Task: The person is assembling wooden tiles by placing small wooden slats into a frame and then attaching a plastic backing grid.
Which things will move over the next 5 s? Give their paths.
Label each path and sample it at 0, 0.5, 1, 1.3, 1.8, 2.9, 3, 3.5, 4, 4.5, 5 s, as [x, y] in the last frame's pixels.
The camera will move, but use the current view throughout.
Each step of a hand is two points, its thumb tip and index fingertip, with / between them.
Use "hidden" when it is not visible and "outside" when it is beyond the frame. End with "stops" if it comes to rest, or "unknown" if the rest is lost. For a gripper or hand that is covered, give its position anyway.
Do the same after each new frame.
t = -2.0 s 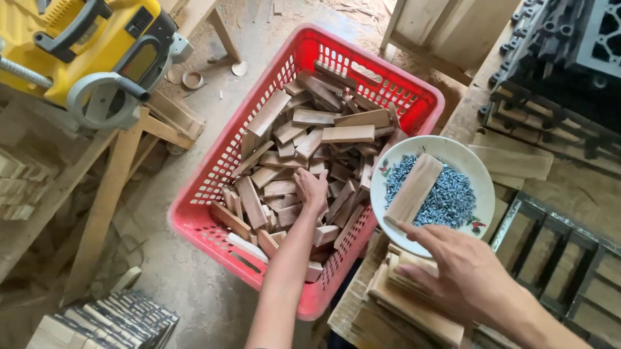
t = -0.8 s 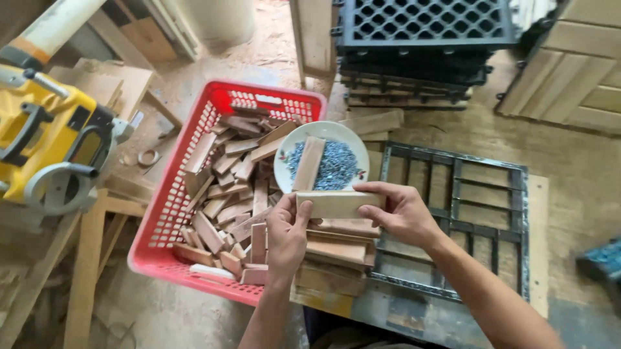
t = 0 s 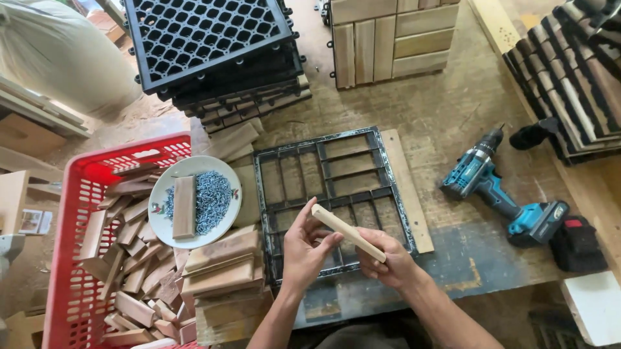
light wooden slat: [348, 233] [331, 270] [322, 279] [296, 288] [314, 264] [303, 262] [304, 262] [314, 263] [312, 264] [314, 265] [305, 264]
left hand: [342, 234]/[316, 197] [317, 279]/[308, 255] [282, 284]/[300, 264] [305, 301]/[296, 292] [302, 281]/[297, 274] [295, 284]/[284, 272] [292, 289]/[297, 269] [314, 273]/[303, 245] [313, 274]/[304, 247] [311, 270]/[304, 245] [326, 281]/[324, 250]
right hand: [360, 232]/[345, 238] [340, 275]/[340, 270] [332, 275]/[324, 277] [318, 305]/[305, 255] [330, 282]/[315, 252] [313, 279]/[300, 255] [319, 284]/[308, 255] [339, 265]/[343, 237] [328, 284]/[338, 250] [329, 273]/[339, 252] [340, 274]/[340, 252]

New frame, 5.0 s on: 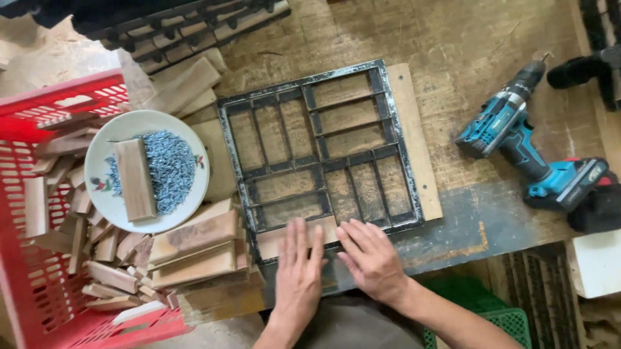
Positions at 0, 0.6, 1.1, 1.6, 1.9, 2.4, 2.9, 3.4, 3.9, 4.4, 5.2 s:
light wooden slat: [297, 238] [302, 238] [304, 238] [306, 238] [304, 236] [282, 250] stops
brown wooden slat with dark knot: [194, 237] [194, 237] [194, 237] [194, 237] [194, 237] [199, 237] [328, 243] [352, 231] [359, 234] [341, 227] [344, 214]
left hand: [322, 258]/[320, 228] [320, 244]/[318, 227] [311, 241]/[322, 231] [319, 245]/[319, 228] [321, 249]/[310, 224] [206, 265]/[155, 233] [316, 286]/[290, 250] [345, 254]/[367, 244] [348, 264]/[344, 269] [321, 257]/[299, 238] [343, 218]/[322, 184]
right hand: [338, 254]/[338, 231] [327, 245]/[323, 225] [325, 245]/[320, 219] [338, 241]/[322, 220] [336, 244]/[318, 217] [223, 250]/[216, 230] [365, 264]/[375, 215] [359, 207]/[352, 179] [397, 234]/[385, 192] [372, 244]/[380, 198] [349, 256]/[356, 208]

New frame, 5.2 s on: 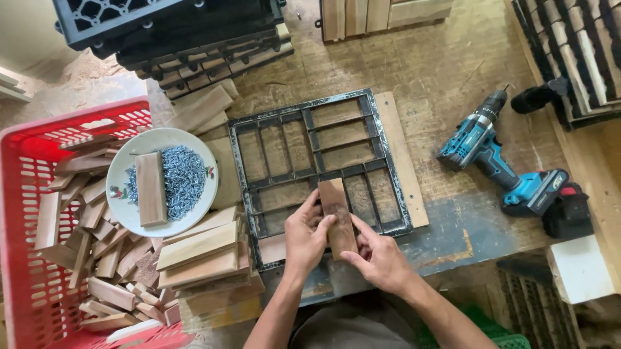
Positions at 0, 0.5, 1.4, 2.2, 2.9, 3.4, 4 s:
brown wooden slat with dark knot: [338, 218] [339, 211] [340, 207] [338, 205] [341, 198] [311, 179] [295, 141]
left hand: [335, 216]/[318, 187] [332, 207]/[323, 189] [325, 203]/[319, 189] [326, 201]/[315, 169] [359, 236]/[332, 193] [347, 246]/[322, 201] [266, 158]/[263, 139]
right hand: [341, 254]/[348, 210] [346, 252]/[352, 205] [348, 245]/[352, 202] [330, 248]/[351, 195] [363, 238]/[345, 204] [330, 201]/[314, 182] [282, 178]/[297, 143]

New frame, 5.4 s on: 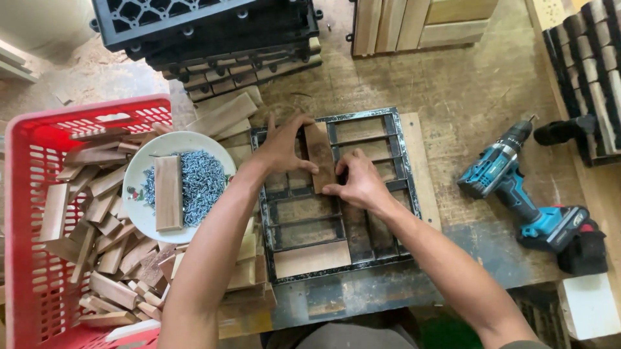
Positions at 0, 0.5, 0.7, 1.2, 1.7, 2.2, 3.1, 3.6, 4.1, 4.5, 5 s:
pale yellowish wooden slat: [246, 244] [246, 244] [246, 244] [203, 286] [272, 276] [383, 257] [416, 223] [415, 220] [411, 220] stops
left hand: [318, 171]/[313, 121] [319, 176]/[312, 125] [307, 179]/[297, 126] [226, 288]/[221, 248] [265, 257]/[269, 225] [364, 276]/[358, 226] [380, 224]/[378, 196] [395, 217]/[393, 179] [402, 219]/[389, 185] [402, 219]/[390, 185] [335, 254]/[326, 229]
right hand: [324, 194]/[341, 177] [330, 196]/[344, 176] [330, 198]/[341, 169] [245, 262]/[237, 251] [334, 195]/[316, 215] [399, 229]/[368, 191] [433, 246]/[397, 243] [405, 260]/[406, 226] [403, 261]/[408, 211] [403, 255]/[404, 199] [349, 260]/[342, 237]

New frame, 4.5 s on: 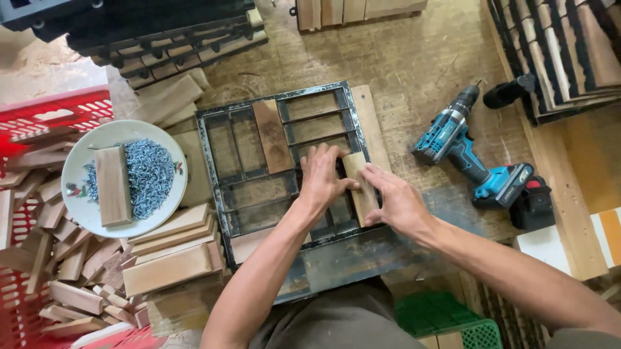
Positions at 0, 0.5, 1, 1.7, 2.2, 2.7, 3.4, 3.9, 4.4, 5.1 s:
pinkish tan wooden slat: [168, 269] [168, 269] [151, 278] [334, 213] [333, 199] [333, 199] [335, 197] [334, 188] stops
dark reddish wooden slat: hidden hidden [183, 270] [183, 270] [183, 270] [183, 270] [183, 270] [192, 264] [236, 258] [331, 224]
left hand: [359, 191]/[345, 158] [286, 227]/[274, 203] [130, 290]/[99, 275] [321, 238]/[326, 230] [313, 235]/[298, 212] [351, 248]/[322, 213] [346, 233]/[330, 233] [211, 263]/[169, 245] [188, 256]/[190, 242] [294, 208]/[292, 171]
right hand: [364, 226]/[361, 171] [301, 233]/[293, 211] [196, 279]/[182, 257] [336, 196]/[337, 162] [319, 181]/[322, 158] [318, 176]/[322, 160] [301, 187]/[318, 136] [236, 266]/[222, 236] [257, 222]/[267, 241] [329, 225]/[324, 209]

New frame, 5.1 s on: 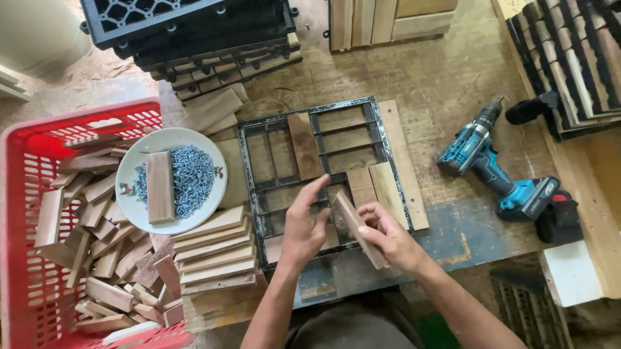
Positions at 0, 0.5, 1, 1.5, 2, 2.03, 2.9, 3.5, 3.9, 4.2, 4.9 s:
dark reddish wooden slat: [360, 229] [341, 199] [338, 206] [342, 209] [342, 201] stops
beige wooden slat: [210, 224] [210, 224] [210, 224] [210, 224] [210, 224] [210, 224] [206, 229] [299, 214] [327, 226] [346, 140] [353, 136]
left hand: [327, 211]/[327, 175] [326, 229]/[317, 198] [350, 246]/[326, 200] [355, 267]/[332, 201] [345, 260]/[339, 208] [345, 262]/[339, 208] [207, 253]/[185, 237] [263, 206]/[265, 187] [312, 215]/[303, 182] [252, 192]/[222, 169] [173, 195]/[152, 186]
right hand: [360, 228]/[354, 213] [330, 209]/[333, 183] [333, 209]/[333, 175] [339, 212]/[337, 176] [344, 248]/[345, 206] [343, 249]/[344, 205] [226, 237]/[227, 218] [326, 195]/[331, 219] [338, 216]/[312, 213] [363, 150]/[348, 135] [357, 136]/[350, 128]

